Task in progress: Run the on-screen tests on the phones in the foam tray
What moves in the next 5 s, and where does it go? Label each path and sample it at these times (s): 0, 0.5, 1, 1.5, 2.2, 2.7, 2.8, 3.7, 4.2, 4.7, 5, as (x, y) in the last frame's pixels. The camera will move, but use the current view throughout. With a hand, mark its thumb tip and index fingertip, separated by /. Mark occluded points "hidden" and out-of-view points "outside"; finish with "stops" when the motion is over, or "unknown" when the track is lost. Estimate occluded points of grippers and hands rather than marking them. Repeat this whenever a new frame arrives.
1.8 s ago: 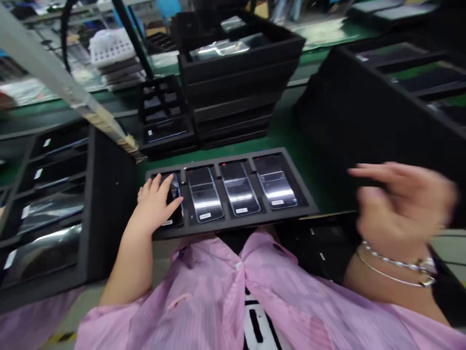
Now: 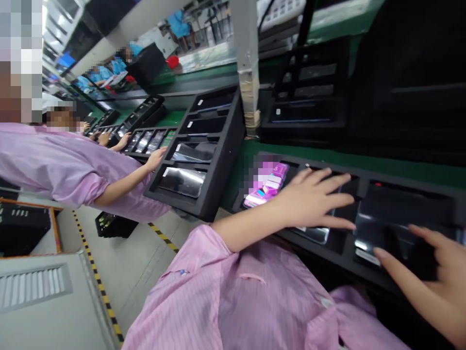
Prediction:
left hand: (348, 222)/(346, 198) (299, 233)/(300, 204) (300, 232)/(298, 206) (324, 185)/(320, 146) (307, 210)/(305, 194) (316, 211)/(309, 180) (324, 187)/(314, 150) (317, 212)/(312, 184) (274, 191)/(262, 165) (297, 211)/(290, 180) (327, 230)/(328, 204)

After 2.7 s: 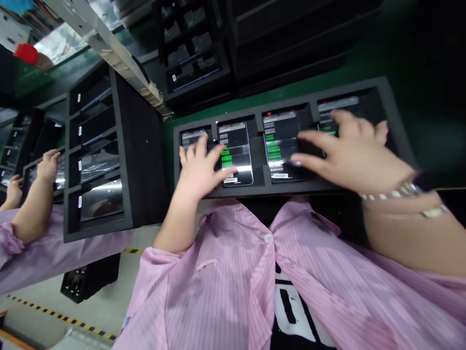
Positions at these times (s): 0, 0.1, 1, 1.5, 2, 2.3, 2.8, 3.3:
left hand: (235, 170)/(221, 147) (225, 149)/(204, 120) (237, 170)/(225, 148) (200, 171)/(181, 151) (218, 180)/(203, 155) (247, 182)/(239, 161) (245, 181)/(239, 164) (246, 183)/(244, 165)
right hand: (295, 161)/(306, 137) (308, 141)/(326, 107) (267, 174)/(277, 142) (321, 164)/(347, 123) (317, 173)/(324, 146) (295, 177)/(302, 158) (297, 174)/(306, 161) (292, 177)/(302, 151)

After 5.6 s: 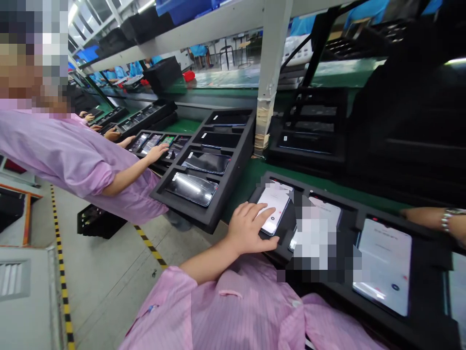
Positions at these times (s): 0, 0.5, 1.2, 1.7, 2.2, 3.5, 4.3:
blue pen: hidden outside outside outside hidden (399, 292) (308, 233)
blue pen cap: hidden (433, 196) outside (341, 287) hidden (269, 211) (267, 214)
left hand: (278, 236)/(276, 210) (283, 218)/(288, 197) outside (391, 313)/(373, 304) unknown

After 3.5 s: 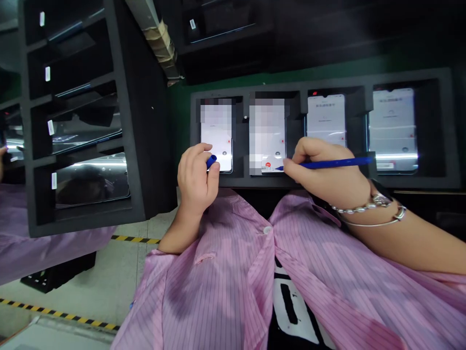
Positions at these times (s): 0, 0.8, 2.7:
blue pen: (325, 163) (254, 157) (292, 63)
blue pen cap: (211, 160) (210, 166) (275, 64)
left hand: (216, 164)/(215, 160) (208, 172)/(214, 167) (217, 115)/(197, 102)
right hand: (288, 163)/(304, 168) (227, 165)/(235, 165) (424, 113)/(440, 85)

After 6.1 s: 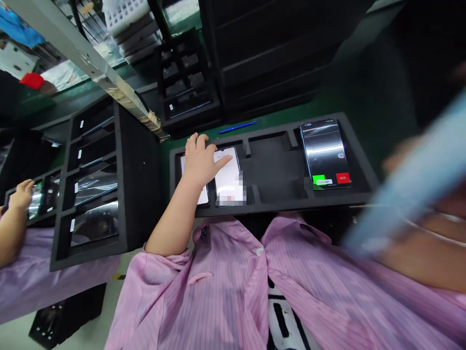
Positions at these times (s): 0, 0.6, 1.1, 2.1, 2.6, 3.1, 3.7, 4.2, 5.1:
blue smartphone: (229, 177) (202, 169) (179, 162) (234, 172) stops

